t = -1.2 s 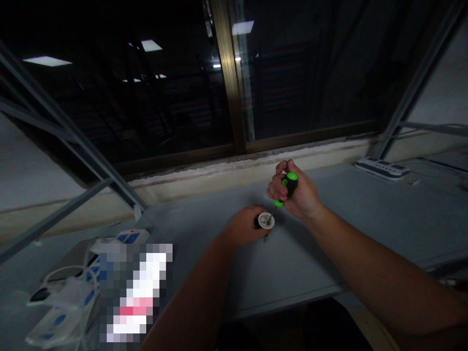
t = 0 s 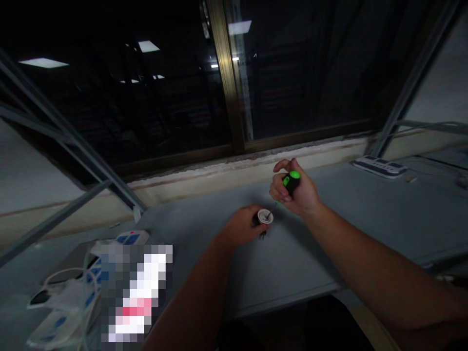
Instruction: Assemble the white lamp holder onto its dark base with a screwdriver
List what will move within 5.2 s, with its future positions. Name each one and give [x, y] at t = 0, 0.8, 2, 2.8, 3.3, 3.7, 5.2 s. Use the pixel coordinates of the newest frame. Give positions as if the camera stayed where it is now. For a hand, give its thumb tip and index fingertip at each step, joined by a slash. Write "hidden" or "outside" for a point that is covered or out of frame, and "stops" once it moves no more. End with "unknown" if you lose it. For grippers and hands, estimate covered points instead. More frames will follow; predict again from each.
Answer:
green and black screwdriver: [286, 191] [281, 185] hidden hidden hidden hidden [315, 207]
white lamp holder: [265, 216] [238, 210] hidden hidden hidden hidden hidden
dark base shell: [257, 220] [272, 233] [259, 202] [267, 203] [263, 204] [270, 203] [263, 213]
dark base cover half: hidden hidden hidden [253, 210] [251, 209] [249, 208] [250, 231]
small green circuit board: hidden hidden hidden [262, 207] [260, 212] [270, 224] [267, 224]
left hand: [269, 226]/[267, 218] [238, 216]/[239, 203] [264, 208]/[259, 198] [260, 215]/[258, 206] [259, 216]/[258, 204] [256, 213]/[256, 207] [245, 208]/[248, 205]
right hand: [293, 156]/[278, 169] [268, 188]/[273, 186] [261, 210]/[260, 201] [268, 212]/[263, 201] [265, 211]/[263, 206] [268, 208]/[267, 204] [268, 230]/[267, 223]

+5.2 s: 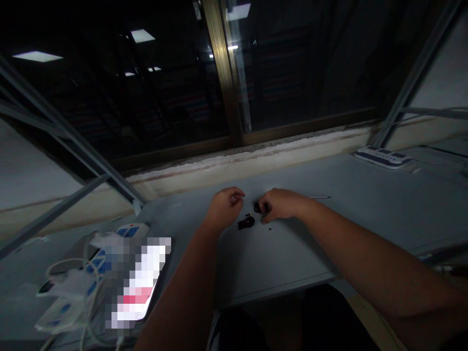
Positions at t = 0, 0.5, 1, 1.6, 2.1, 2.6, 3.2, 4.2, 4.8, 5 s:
dark base shell: [258, 207] [258, 207] [259, 205] [230, 188] [236, 189] [240, 190] [242, 196] [241, 190] [239, 193] [240, 193]
small green circuit board: [264, 216] [270, 189] [271, 218] [271, 218] [271, 218] [271, 218] [271, 218] [271, 218] [263, 200] [260, 191]
left hand: [241, 201]/[245, 198] [245, 206]/[250, 203] [246, 208]/[249, 205] [237, 191]/[233, 181] [240, 193]/[236, 180] [246, 199]/[242, 183] [252, 203]/[249, 189] [244, 193]/[238, 186] [245, 191]/[239, 187] [246, 192]/[242, 189]
right hand: [265, 222]/[264, 215] [269, 198]/[266, 194] [267, 207]/[262, 202] [254, 199]/[249, 197] [257, 203]/[252, 206] [258, 187]/[253, 187] [252, 194]/[250, 192] [261, 199]/[256, 198] [264, 209]/[259, 204] [258, 200]/[255, 190]

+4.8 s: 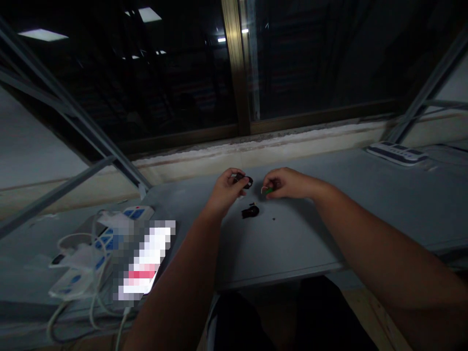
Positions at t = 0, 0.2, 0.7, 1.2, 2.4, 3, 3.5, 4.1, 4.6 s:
small green circuit board: [268, 190] [265, 180] [255, 179] [255, 179] [249, 174] [241, 172] [240, 176] stops
left hand: [250, 180]/[244, 176] [251, 181]/[247, 178] [251, 180]/[250, 177] [254, 183]/[247, 179] [255, 180]/[247, 169] [240, 169]/[230, 177] [243, 179]/[243, 171] [249, 182]/[247, 173] [252, 183]/[248, 174]
right hand: [268, 199]/[264, 194] [263, 189]/[260, 180] [257, 183]/[257, 174] [258, 185]/[255, 179] [253, 179]/[255, 176] [261, 196]/[255, 195] [259, 204]/[255, 206] [258, 178]/[261, 172] [258, 180]/[255, 177]

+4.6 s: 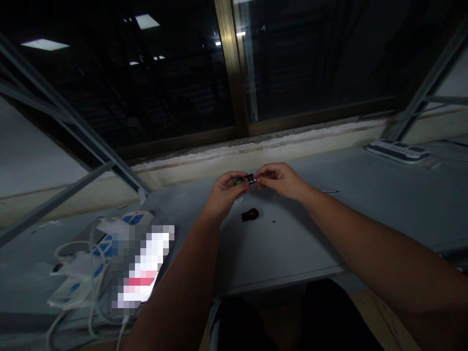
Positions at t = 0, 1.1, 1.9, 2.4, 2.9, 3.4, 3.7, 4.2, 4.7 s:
dark base shell: [247, 180] [247, 184] [238, 180] [237, 183] [240, 188] [246, 188] [247, 188] [249, 186] [245, 181]
dark base cover half: [250, 214] [250, 214] [250, 211] [263, 174] [250, 181] [251, 185] [251, 183] [253, 183] hidden
left hand: [251, 185]/[247, 176] [250, 186]/[246, 181] [239, 181]/[236, 178] [237, 177]/[236, 177] [242, 175]/[245, 178] [249, 183]/[248, 181] [249, 183]/[247, 181] [251, 184]/[249, 180] [247, 181]/[243, 174]
right hand: [257, 182]/[254, 179] [259, 186]/[258, 187] [261, 217]/[246, 216] [265, 183]/[262, 172] [255, 189]/[253, 176] [252, 194]/[248, 182] [252, 193]/[249, 180] [251, 194]/[250, 182] [257, 192]/[256, 172]

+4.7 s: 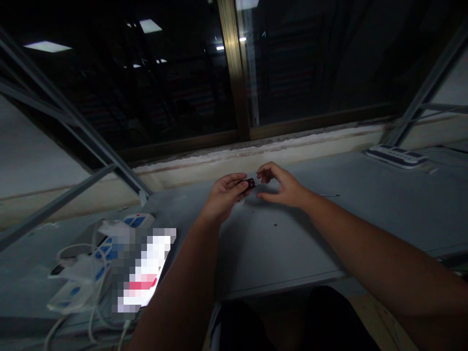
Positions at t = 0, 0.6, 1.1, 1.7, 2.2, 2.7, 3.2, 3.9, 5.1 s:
white lamp holder: [240, 200] [236, 199] [259, 178] [259, 186] [264, 196] [264, 196] hidden hidden [257, 183]
dark base shell: [247, 184] [219, 184] [227, 191] [241, 188] [244, 192] [251, 201] [256, 205] [258, 205] [253, 194]
left hand: [250, 184]/[245, 177] [220, 171]/[218, 178] [230, 186]/[221, 182] [240, 191]/[240, 178] [248, 199]/[246, 182] [255, 212]/[257, 197] [261, 214]/[258, 203] [263, 215]/[259, 198] [257, 202]/[254, 190]
right hand: [259, 195]/[258, 175] [247, 211]/[238, 201] [260, 173]/[262, 183] [261, 187]/[260, 187] [276, 217]/[272, 216] [278, 222]/[275, 224] [265, 208]/[264, 203] [260, 203]/[257, 199] [260, 187]/[260, 186]

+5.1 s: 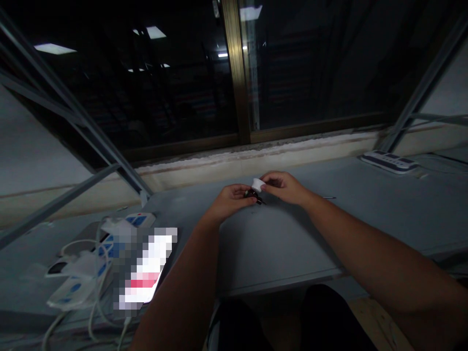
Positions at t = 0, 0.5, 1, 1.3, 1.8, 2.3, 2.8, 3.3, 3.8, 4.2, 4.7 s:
white lamp holder: [257, 184] [257, 183] [257, 185] [256, 184] [257, 184] [256, 186] [256, 182] [253, 182] [253, 182] [249, 185] [237, 184]
dark base shell: [254, 195] [254, 192] [254, 193] [254, 192] [253, 192] [252, 193] [249, 188] [247, 190] [245, 188] [247, 195] [234, 194]
left hand: [257, 202]/[254, 191] [257, 198]/[258, 191] [257, 197]/[258, 191] [257, 196]/[257, 190] [256, 195]/[257, 190] [256, 193]/[256, 189] [256, 191]/[253, 181] [249, 181]/[252, 179] [251, 182]/[249, 183] [249, 177]/[248, 182] [239, 181]/[235, 180]
right hand: [260, 188]/[260, 187] [262, 186]/[262, 186] [262, 189]/[262, 188] [261, 190]/[263, 190] [262, 189]/[264, 189] [262, 191]/[262, 192] [261, 189]/[261, 189] [257, 190]/[255, 189] [254, 188]/[255, 192] [253, 191]/[251, 192] [272, 192]/[263, 180]

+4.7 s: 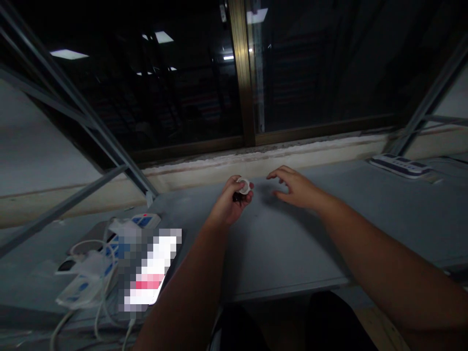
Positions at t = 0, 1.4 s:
left hand: [244, 184]/[241, 182] [231, 173]/[236, 180]

